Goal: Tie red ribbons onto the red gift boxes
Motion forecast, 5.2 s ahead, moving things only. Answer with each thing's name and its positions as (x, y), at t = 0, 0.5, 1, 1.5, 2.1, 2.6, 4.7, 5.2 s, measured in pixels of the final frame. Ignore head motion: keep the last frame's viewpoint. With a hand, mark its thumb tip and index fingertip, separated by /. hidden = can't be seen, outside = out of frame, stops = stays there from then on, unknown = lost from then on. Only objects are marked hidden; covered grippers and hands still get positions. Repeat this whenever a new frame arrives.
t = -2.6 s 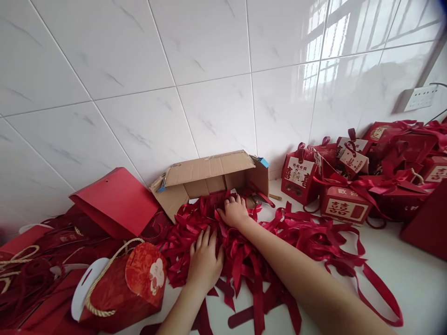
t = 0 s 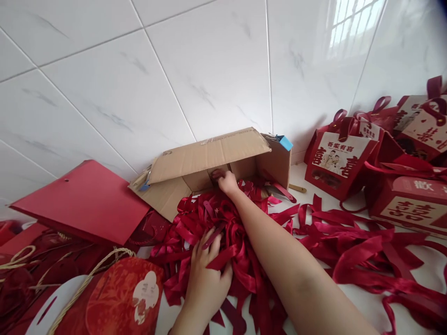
left hand: (223, 255)/(224, 231) (225, 258)/(224, 233) (225, 257)/(223, 232) (225, 256)/(225, 234) (225, 258)/(224, 234) (226, 257)/(224, 234) (309, 205)/(317, 189) (285, 199)/(288, 191)

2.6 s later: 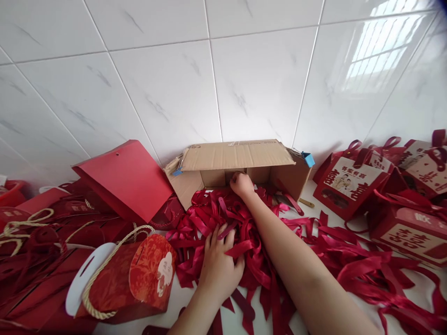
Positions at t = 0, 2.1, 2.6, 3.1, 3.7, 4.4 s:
gold handle strap: (306, 203) (306, 203) (306, 203) (304, 220) (293, 321) hidden
left hand: (235, 250)/(234, 229) (322, 215)/(329, 203) (298, 206)/(300, 201) (329, 203)/(322, 195) unknown

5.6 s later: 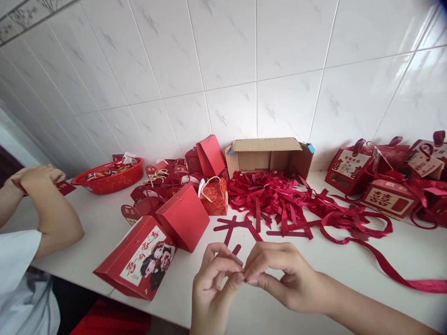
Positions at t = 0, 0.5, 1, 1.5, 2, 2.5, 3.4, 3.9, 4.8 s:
gold handle strap: hidden (256, 298) (247, 323) (242, 283) (247, 284) (250, 290) (257, 305) (237, 271) (242, 307)
red gift box with cartoon couple: (138, 260) (178, 278) (222, 299) (241, 273) (245, 275) (234, 283) (231, 279) (249, 263) (249, 267)
right hand: (251, 281)/(248, 288) (253, 292)/(249, 306) (257, 301)/(263, 299) (254, 262)/(254, 261) (263, 257)/(259, 265) (264, 265)/(269, 249) (274, 293)/(288, 288) (270, 259)/(288, 257) (274, 295)/(282, 302)

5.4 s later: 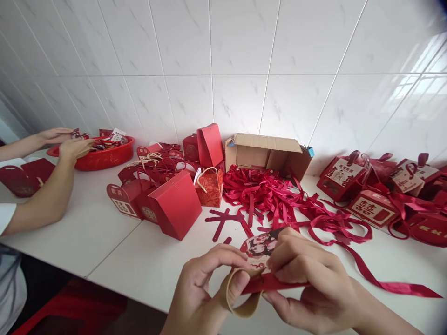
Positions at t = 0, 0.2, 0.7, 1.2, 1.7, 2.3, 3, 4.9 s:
gold handle strap: (239, 293) (238, 297) (243, 303) (238, 298) (242, 298) (239, 307) (239, 285) (418, 185)
red gift box with cartoon couple: (265, 261) (265, 260) (263, 264) (260, 260) (258, 261) (261, 253) (258, 249) (385, 216)
left hand: (249, 273)/(252, 276) (253, 276)/(256, 283) (259, 283)/(267, 290) (251, 276)/(255, 279) (256, 274)/(259, 279) (254, 293)/(263, 302) (254, 278)/(243, 265) unknown
right hand: (271, 290)/(284, 292) (270, 290)/(279, 293) (275, 297)/(280, 298) (280, 292)/(282, 305) (278, 293)/(276, 304) (277, 274)/(279, 304) (274, 273)/(276, 285) (403, 198)/(411, 197)

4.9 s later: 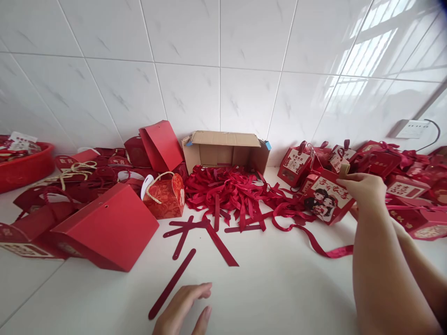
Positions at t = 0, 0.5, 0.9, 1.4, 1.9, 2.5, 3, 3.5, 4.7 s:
dark red handle strap: (172, 282) (172, 282) (175, 270) (179, 253) (165, 260) (189, 215) (204, 188) (225, 157) hidden
right hand: (336, 181)/(342, 179) (311, 161)/(315, 154) (215, 251)/(224, 241) (211, 256)/(223, 254) (211, 256)/(223, 253) (210, 256)/(221, 252) (212, 252)/(222, 251) (212, 247)/(218, 247) unknown

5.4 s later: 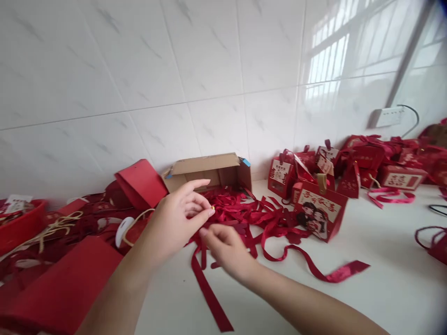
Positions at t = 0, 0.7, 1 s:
small gold fastener: (212, 207) (148, 256) (162, 249)
left hand: (216, 210)/(210, 182) (147, 252)/(143, 201) (161, 238)/(161, 205)
right hand: (201, 231)/(214, 249) (144, 262)/(158, 264) (160, 249)/(168, 257)

